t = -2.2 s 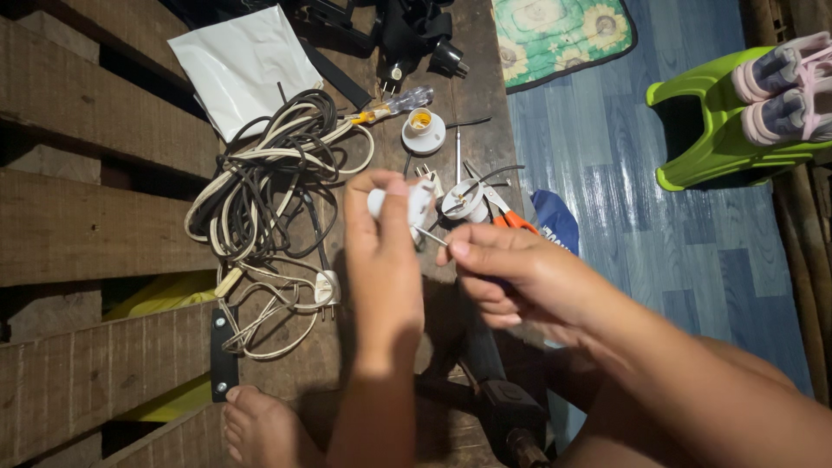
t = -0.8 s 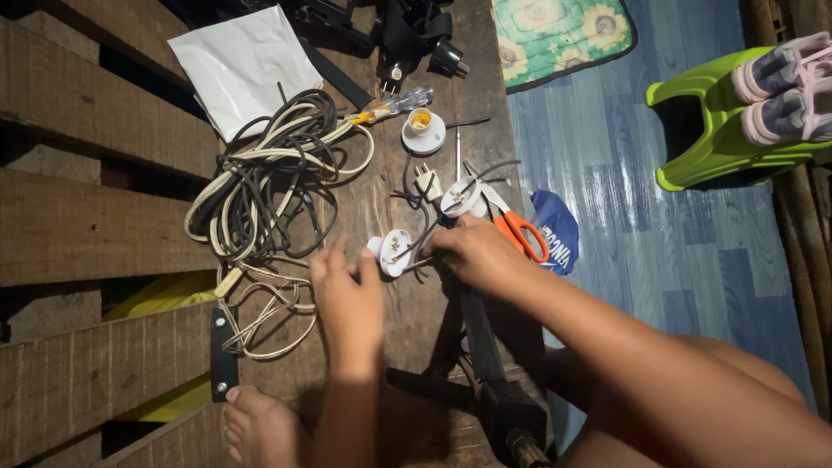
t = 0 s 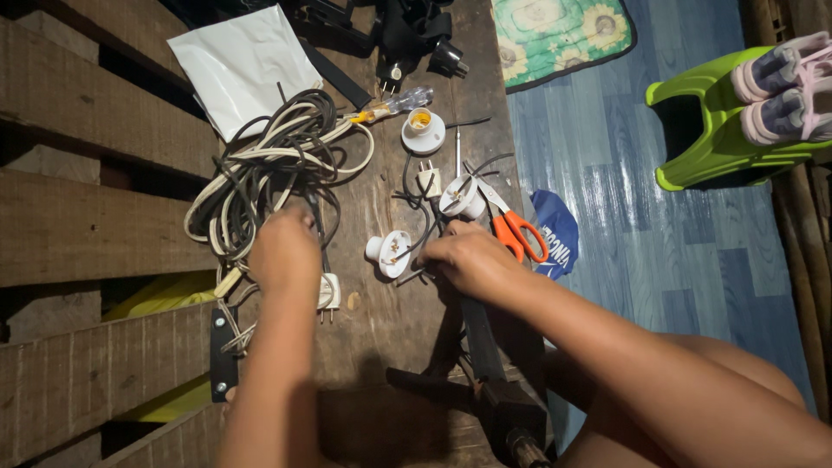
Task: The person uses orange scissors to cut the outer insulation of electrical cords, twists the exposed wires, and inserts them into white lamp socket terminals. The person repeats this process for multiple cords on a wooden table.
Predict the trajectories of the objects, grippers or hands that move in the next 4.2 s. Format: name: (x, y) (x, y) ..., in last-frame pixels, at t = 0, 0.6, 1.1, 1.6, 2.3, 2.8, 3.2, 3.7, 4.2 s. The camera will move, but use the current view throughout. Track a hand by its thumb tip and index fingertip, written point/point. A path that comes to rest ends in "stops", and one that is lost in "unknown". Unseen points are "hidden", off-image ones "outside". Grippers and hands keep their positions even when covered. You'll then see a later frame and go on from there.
orange-handled scissors: (507, 218) (499, 213) (543, 212) (477, 245) (347, 239) (334, 240) (330, 247) (329, 254) (364, 252)
left hand: (305, 221)/(307, 214) (337, 247)/(320, 240) (212, 216)/(255, 213) (226, 226)/(262, 220) (211, 210)/(245, 211) (258, 275)/(285, 275) (227, 276)/(254, 278) (257, 308)/(276, 312) (223, 281)/(247, 282)
right hand: (442, 271)/(422, 262) (500, 247)/(507, 214) (540, 232)/(537, 198) (482, 232)/(429, 203) (360, 236)/(332, 249) (330, 248)/(327, 258) (324, 277)/(334, 275) (320, 283)/(322, 274) (353, 294)/(351, 242)

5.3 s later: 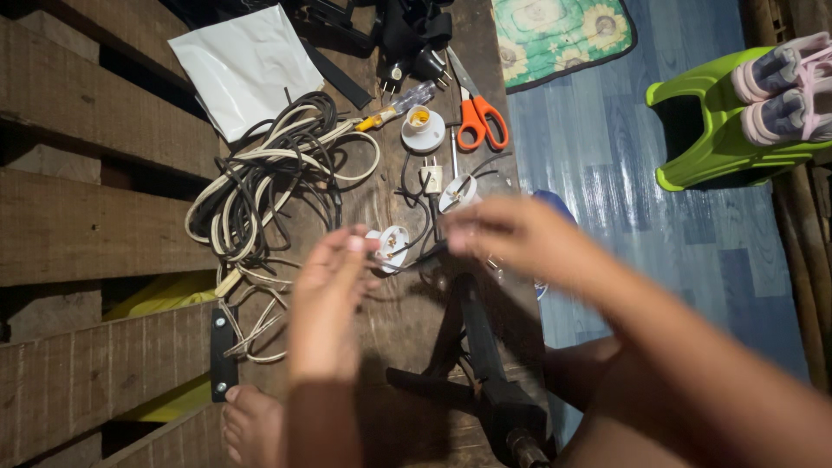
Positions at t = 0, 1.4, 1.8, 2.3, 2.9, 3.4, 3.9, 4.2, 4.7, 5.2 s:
orange-handled scissors: (476, 108) (476, 108) (472, 104) (531, 228) (498, 260) (498, 260) (486, 260) (493, 260) stops
short piece of black wire: (369, 255) (334, 247) (378, 239) (388, 214) (415, 225) (406, 225) (407, 220) (404, 227) (432, 313) (437, 328)
left hand: (358, 245)/(366, 233) (326, 257)/(332, 256) (378, 244)/(378, 233) (411, 198)/(414, 192) (443, 203)/(439, 200) (432, 203)/(431, 200) (431, 200)/(419, 201) (434, 202)/(435, 202) (429, 205)/(431, 206) (430, 217)/(441, 211)
right hand: (457, 240)/(449, 226) (470, 206)/(482, 202) (478, 138)/(488, 110) (533, 265)/(528, 186) (505, 333)/(476, 236) (497, 336)/(462, 241) (479, 334)/(458, 241) (482, 345)/(462, 233) (483, 346)/(473, 233) (485, 351)/(471, 235)

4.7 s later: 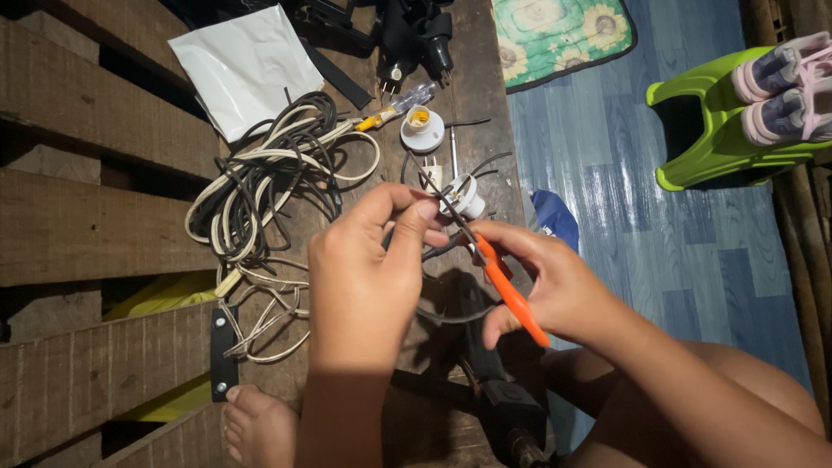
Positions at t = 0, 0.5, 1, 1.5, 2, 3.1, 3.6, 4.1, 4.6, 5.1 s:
orange-handled scissors: (489, 259) (494, 261) (496, 264) (496, 262) (504, 262) (503, 276) (501, 243) (494, 253) stops
short piece of black wire: (430, 312) (435, 328) (424, 338) (417, 340) (421, 336) (361, 346) (392, 271) (414, 231) (407, 229) (436, 289)
left hand: (427, 204)/(429, 205) (428, 216)/(439, 210) (430, 222)/(445, 220) (430, 221)/(442, 219) (433, 230)/(450, 224) (435, 266)/(448, 279) (428, 251)/(430, 245) (441, 197)/(434, 196) (433, 198)/(427, 198) (431, 200)/(422, 201)
right hand: (482, 345)/(472, 232) (483, 351)/(469, 234) (493, 357)/(472, 228) (493, 344)/(478, 233) (506, 344)/(481, 233) (515, 366)/(477, 257) (513, 299)/(473, 240) (535, 308)/(457, 253) (512, 322)/(462, 249) (492, 334)/(462, 237)

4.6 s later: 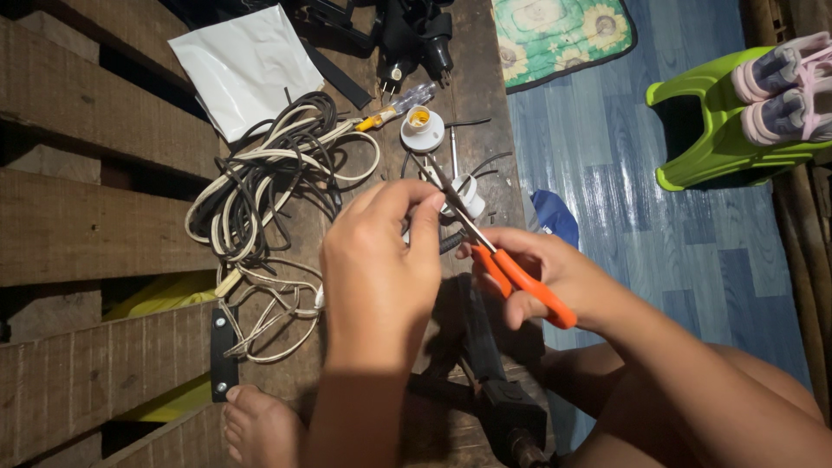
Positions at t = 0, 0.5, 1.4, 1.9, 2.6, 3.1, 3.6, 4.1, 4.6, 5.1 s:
orange-handled scissors: (494, 255) (492, 254) (502, 116) (474, 97) stops
short piece of black wire: (408, 229) (437, 289) (377, 207) (431, 220) (482, 225) (445, 220) (454, 225) (442, 223) (451, 236) (466, 230)
left hand: (434, 198)/(428, 198) (432, 200)/(423, 201) (391, 191)/(390, 190) (427, 202)/(422, 200) (451, 250)/(466, 234) (428, 228)/(435, 224) (430, 231)/(439, 221) (416, 226)/(421, 224) (430, 239)/(437, 240) (439, 247)/(451, 239)
right hand: (513, 322)/(463, 249) (492, 334)/(463, 237) (504, 141)/(527, 127) (462, 236)/(458, 215) (499, 230)/(501, 264) (461, 255)/(461, 217) (467, 226)/(467, 242) (462, 248)/(461, 216) (463, 241)/(466, 239) (479, 223)/(484, 254)

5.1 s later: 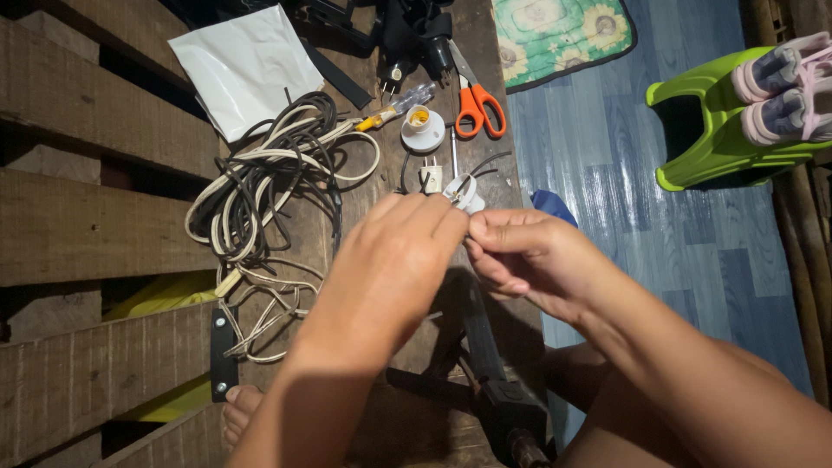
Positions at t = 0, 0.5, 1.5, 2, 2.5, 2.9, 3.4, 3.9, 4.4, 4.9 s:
orange-handled scissors: (474, 96) (474, 96) (474, 96) (480, 103) (528, 264) (494, 255) (485, 251) (481, 250) (497, 250) (495, 245)
short piece of black wire: (467, 229) (455, 226) (436, 208) (436, 206) (351, 163) (338, 159) (332, 150) (346, 159) (416, 195) (416, 190)
left hand: (440, 246)/(451, 237) (428, 245)/(442, 237) (434, 213)/(425, 207) (439, 210)/(431, 201) (434, 203)/(426, 199) (432, 199)/(422, 195) (427, 198)/(419, 198) (431, 203)/(420, 204) (426, 198)/(415, 195) (412, 194)/(416, 194)
right hand: (479, 222)/(484, 253) (463, 243)/(464, 248) (490, 131)/(495, 121) (483, 126)/(492, 104) (505, 323)/(509, 237) (482, 320)/(491, 237) (466, 317)/(479, 237) (455, 312)/(478, 219) (492, 315)/(483, 227) (493, 309)/(477, 240)

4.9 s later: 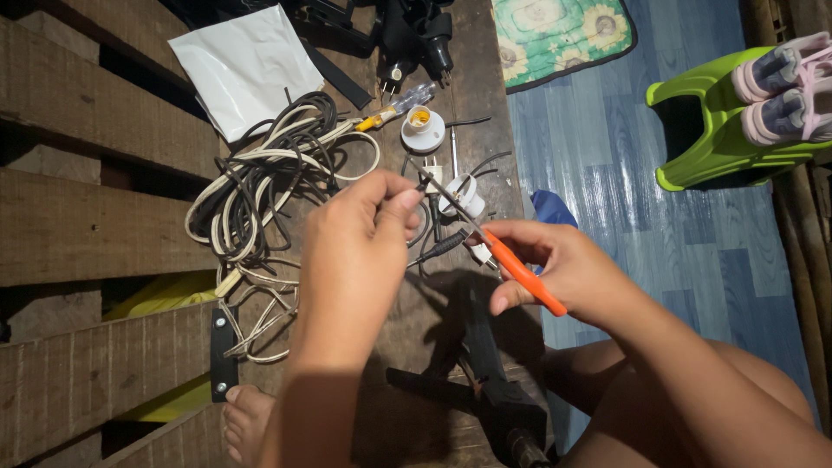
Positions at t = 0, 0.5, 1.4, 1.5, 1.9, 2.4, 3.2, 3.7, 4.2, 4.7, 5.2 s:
orange-handled scissors: (494, 244) (498, 237) (498, 235) (497, 234) (489, 221) (493, 223) (557, 137) (469, 93) (478, 107) stops
short piece of black wire: (416, 190) (416, 184) (421, 276) (424, 278) (461, 255) (390, 229) (372, 227) (398, 198) (455, 231) (474, 235) (451, 338)
left hand: (411, 194)/(415, 193) (414, 191)/(397, 195) (405, 192)/(406, 182) (409, 193)/(407, 182) (423, 171)/(423, 167) (431, 196)/(454, 195) (377, 234)/(383, 226) (400, 200)/(396, 197) (445, 231)/(442, 232) (460, 235)/(459, 236) (467, 234)/(479, 228)
right hand: (492, 309)/(477, 240) (511, 259)/(469, 254) (486, 296)/(476, 219) (485, 294)/(477, 220) (486, 267)/(471, 224) (515, 266)/(473, 209) (531, 154)/(564, 125) (454, 118)/(459, 108) (465, 237)/(476, 245) (491, 241)/(493, 238) (510, 225)/(507, 225)

